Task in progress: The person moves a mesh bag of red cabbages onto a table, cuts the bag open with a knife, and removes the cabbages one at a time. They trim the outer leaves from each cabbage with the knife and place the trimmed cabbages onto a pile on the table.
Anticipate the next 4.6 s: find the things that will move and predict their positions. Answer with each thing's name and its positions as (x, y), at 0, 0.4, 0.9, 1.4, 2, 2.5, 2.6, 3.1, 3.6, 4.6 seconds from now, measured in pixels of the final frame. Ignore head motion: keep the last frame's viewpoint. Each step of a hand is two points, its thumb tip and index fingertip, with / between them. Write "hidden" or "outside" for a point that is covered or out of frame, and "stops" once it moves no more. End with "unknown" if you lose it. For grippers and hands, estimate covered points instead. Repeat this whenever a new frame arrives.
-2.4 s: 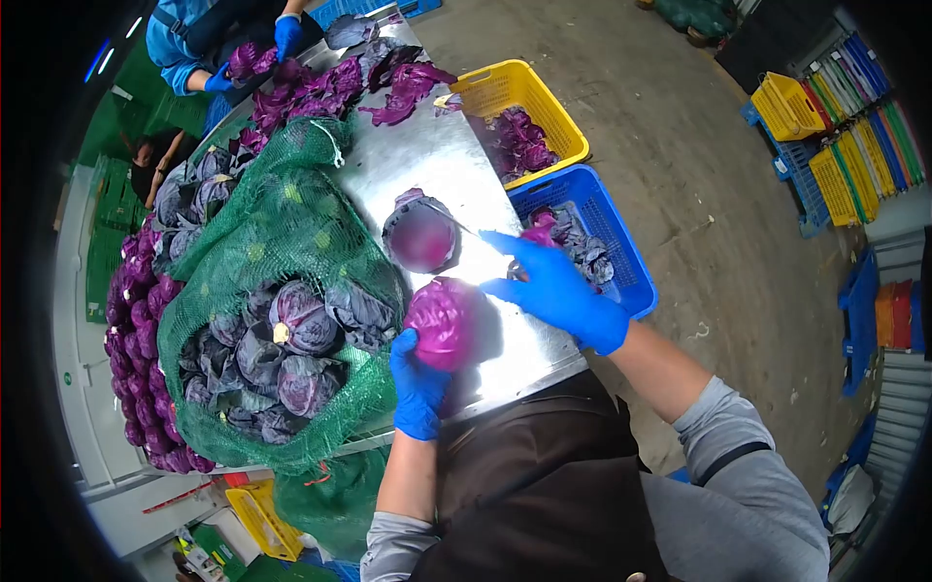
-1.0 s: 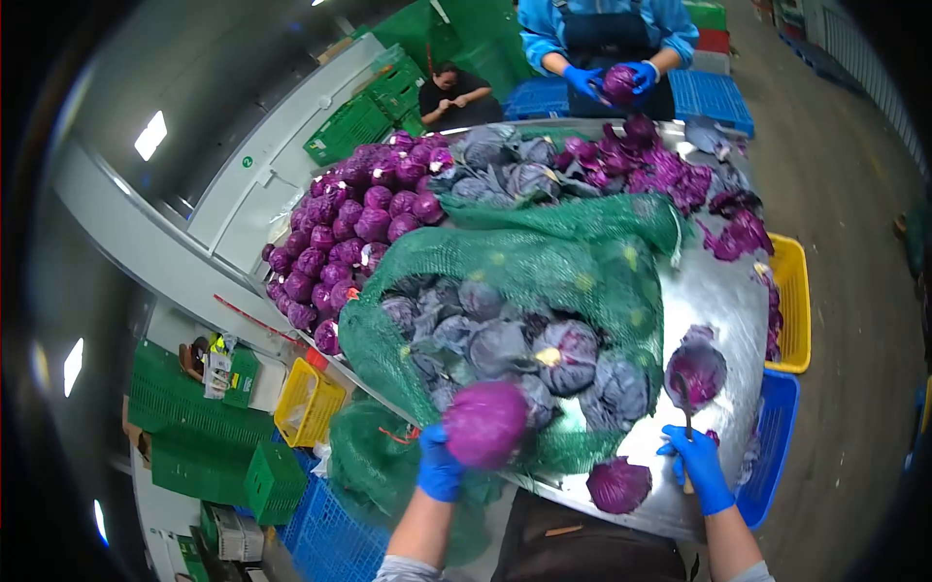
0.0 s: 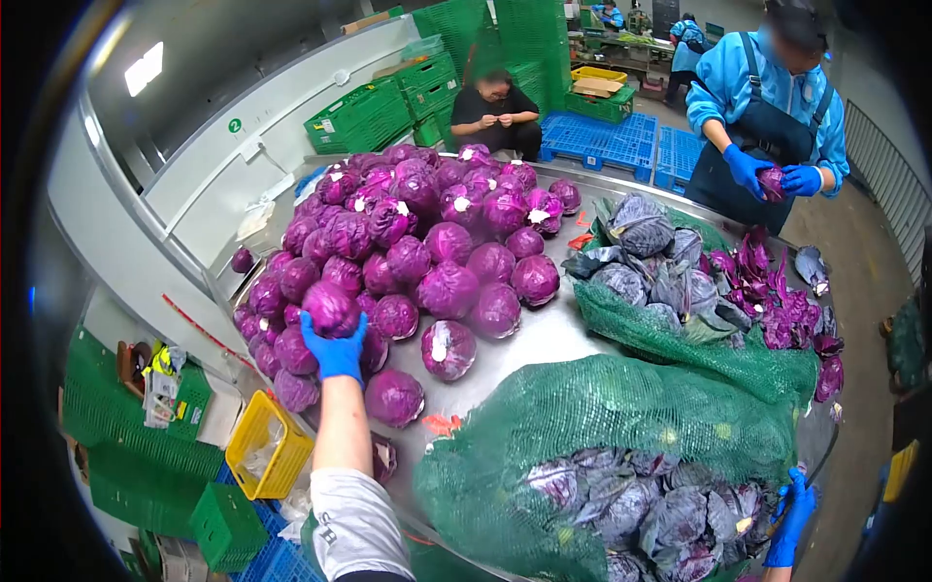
knife: (815, 469) (791, 466) (787, 473) (789, 523) (779, 535) (786, 556) (778, 558) (793, 557) (796, 559) hidden
trimmed red cabbage: (331, 310) (297, 268) (272, 303) hidden hidden hidden hidden hidden hidden hidden
large red cabbage: (752, 528) (752, 528) (752, 528) (752, 528) (752, 528) (751, 549) (743, 556) (772, 544) (791, 505) (778, 531)
left hand: (303, 311)/(322, 302) (272, 267)/(291, 257) (278, 327)/(299, 318) (511, 415)/(528, 379) (753, 570)/(760, 550) outside/(774, 571) outside/(767, 562) (786, 563)/(804, 535) (807, 530)/(805, 498) (783, 561)/(805, 524)
right hand: (800, 475)/(793, 473) (770, 481)/(767, 480) (770, 482)/(765, 477) (772, 537)/(766, 532) (767, 554)/(765, 546) (776, 569)/(773, 565) (763, 579)/(758, 577) (789, 564)/(789, 555) (802, 560)/(805, 554) (780, 552)/(786, 537)

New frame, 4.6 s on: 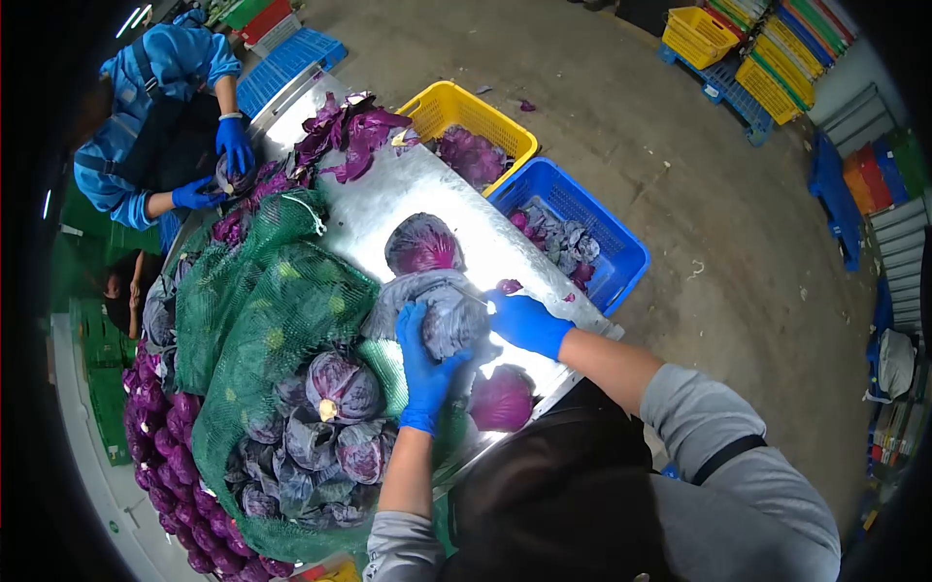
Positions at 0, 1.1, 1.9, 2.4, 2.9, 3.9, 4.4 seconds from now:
knife: hidden hidden (471, 321) (503, 302) (529, 287) hidden hidden
large red cabbage: (441, 320) (470, 344) (479, 330) (480, 353) (484, 343) (482, 336) (468, 328)
left hand: (468, 352)/(423, 307) (451, 359)/(433, 334) (510, 338)/(458, 309) (501, 382)/(443, 332) (502, 357)/(445, 330) (495, 359)/(451, 310) (466, 343)/(443, 314)
right hand: (495, 316)/(484, 295) (543, 275)/(544, 268) (495, 336)/(488, 293) (511, 285)/(524, 272) (534, 306)/(544, 302) (512, 304)/(520, 277) (513, 326)/(512, 318)

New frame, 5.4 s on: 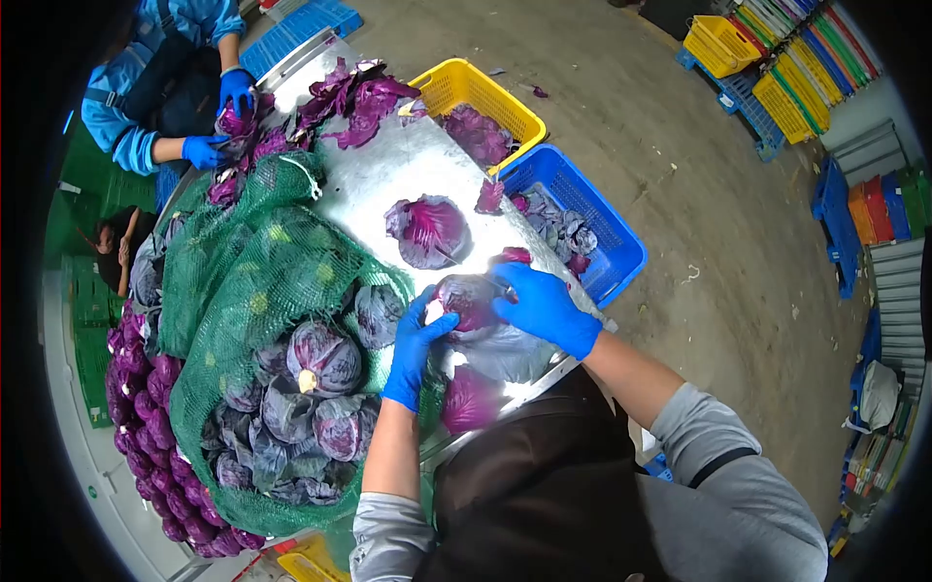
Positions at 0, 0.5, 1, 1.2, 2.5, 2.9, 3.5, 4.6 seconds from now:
knife: hidden hidden (527, 278) (521, 279) (472, 281) (476, 271) (482, 258) (522, 275)
large red cabbage: (466, 307) (470, 314) (479, 323) (484, 323) (477, 310) (490, 312) (491, 324) (480, 362)
left hand: (451, 319)/(435, 291) (466, 331)/(444, 292) (480, 345)/(450, 294) (488, 344)/(457, 290) (494, 320)/(445, 288) (515, 326)/(469, 287) (501, 355)/(458, 311) (496, 384)/(470, 331)
right hand: (492, 306)/(494, 274) (496, 307)/(494, 286) (524, 301)/(528, 291) (505, 303)/(513, 300) (501, 304)/(504, 270) (507, 288)/(509, 281) (493, 312)/(492, 264) (526, 295)/(528, 291)

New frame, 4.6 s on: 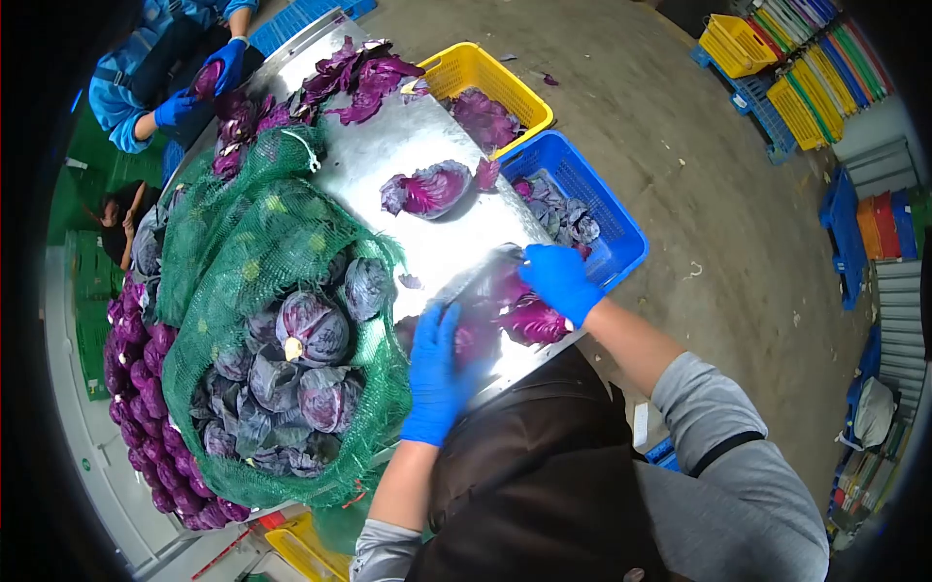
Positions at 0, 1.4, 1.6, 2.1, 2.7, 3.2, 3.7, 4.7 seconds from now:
knife: (513, 253) (492, 238) (485, 251) (469, 281) (454, 310) (448, 282) (347, 331) (435, 311)
large red cabbage: (463, 338) (454, 343) (441, 334) (424, 333) (371, 383) (292, 454) (336, 392) (452, 327)
left hand: (479, 362)/(454, 306) (440, 363)/(423, 306) (406, 356)/(412, 304) (382, 332)/(398, 308) (411, 369)/(383, 348) (254, 466)/(264, 428) (304, 423)/(314, 366) (483, 324)/(454, 301)
right hand: (514, 274)/(518, 270) (503, 246)/(506, 239) (474, 266)/(477, 240) (460, 323)/(463, 307) (455, 319)/(457, 318) (460, 284)/(457, 276) (348, 378)/(337, 353) (465, 330)/(465, 301)

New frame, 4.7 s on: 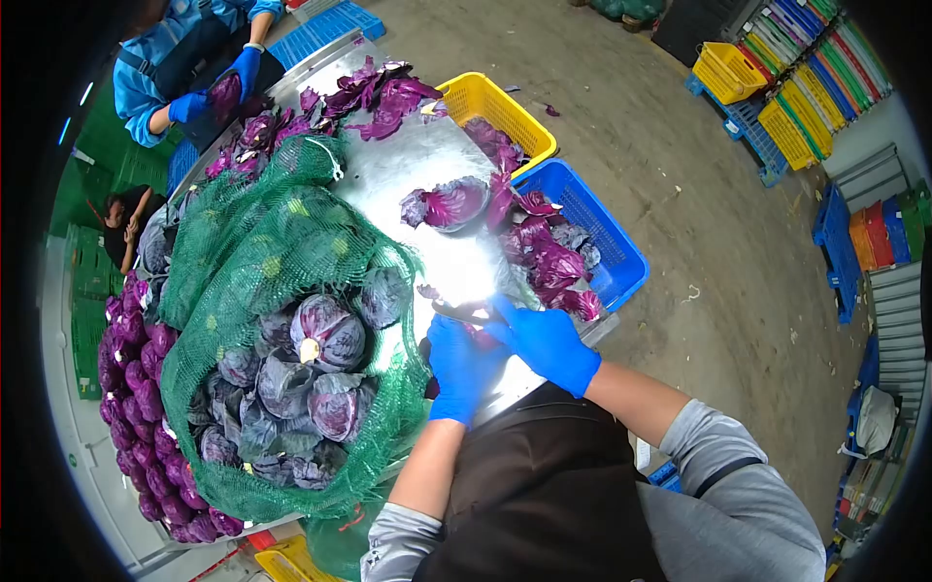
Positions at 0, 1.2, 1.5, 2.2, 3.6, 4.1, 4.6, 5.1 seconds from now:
knife: (462, 311) (525, 222) hidden hidden hidden (495, 247) (420, 313) (410, 316)
large red cabbage: (473, 332) (393, 351) (408, 335) (397, 353) (390, 374) (394, 368) (384, 380) (368, 375)
bunch of loose cabbage leaves: (550, 265) (530, 268) (518, 255) stops
left hand: (504, 328)/(476, 307) (426, 373)/(367, 339) (424, 367)/(393, 318) (409, 387)/(378, 331) (353, 369)/(374, 338) (346, 375)/(380, 342) (437, 372)/(413, 340) (376, 421)/(314, 373)
right hand: (492, 330)/(490, 302) (516, 240)/(526, 226) (412, 314)/(403, 281) (462, 272)/(456, 272) (419, 365)/(412, 337) (487, 332)/(486, 320) (421, 365)/(399, 310) (401, 352)/(390, 337)

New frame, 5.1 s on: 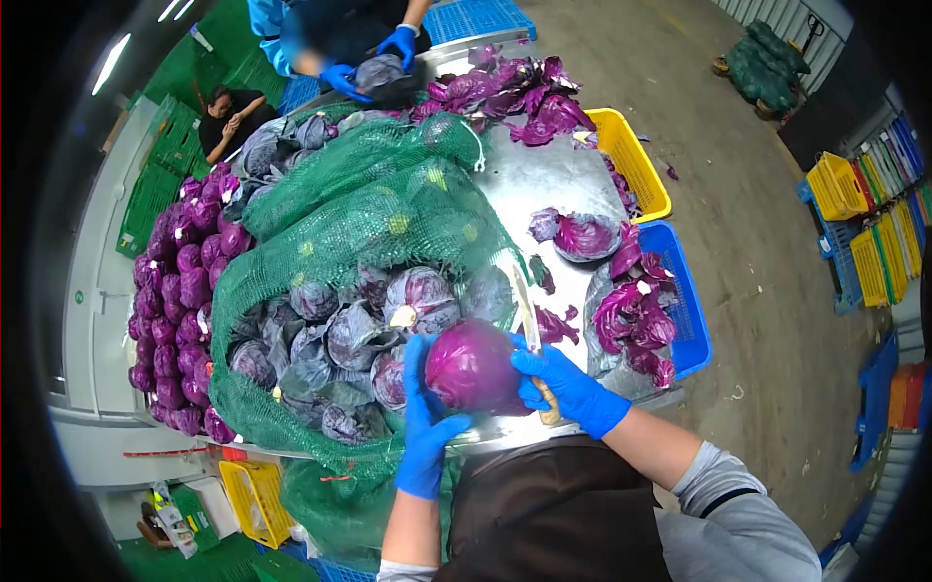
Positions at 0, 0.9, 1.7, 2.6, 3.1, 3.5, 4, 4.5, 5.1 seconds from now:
knife: (529, 327) hidden (571, 308) hidden hidden hidden (573, 337) hidden hidden
large red cabbage: (470, 367) (374, 380) (192, 431) (193, 419) hidden hidden hidden hidden hidden
red cabbage with grey outer leaves: (396, 377) (396, 377) (396, 377) (396, 377) (396, 377) (404, 377) (499, 357) (589, 324) (591, 322)
cupped purple cabbage leaf: (585, 237) (625, 180) hidden hidden hidden hidden hidden hidden hidden
left hand: (473, 413)/(420, 345) (394, 415)/(342, 351) (181, 425)/(185, 428) (195, 422)/(187, 425) (207, 397)/(202, 396) (393, 400)/(365, 366) (515, 378)/(457, 323) (617, 330)/(567, 293) (610, 327)/(569, 288)
right hand: (513, 357)/(496, 338) (651, 238)/(653, 234) (556, 325)/(556, 314) (549, 341)/(548, 332) (497, 333)/(497, 322) (411, 372)/(434, 348) (543, 359)/(547, 322) (640, 349)/(644, 342) (621, 347)/(621, 347)

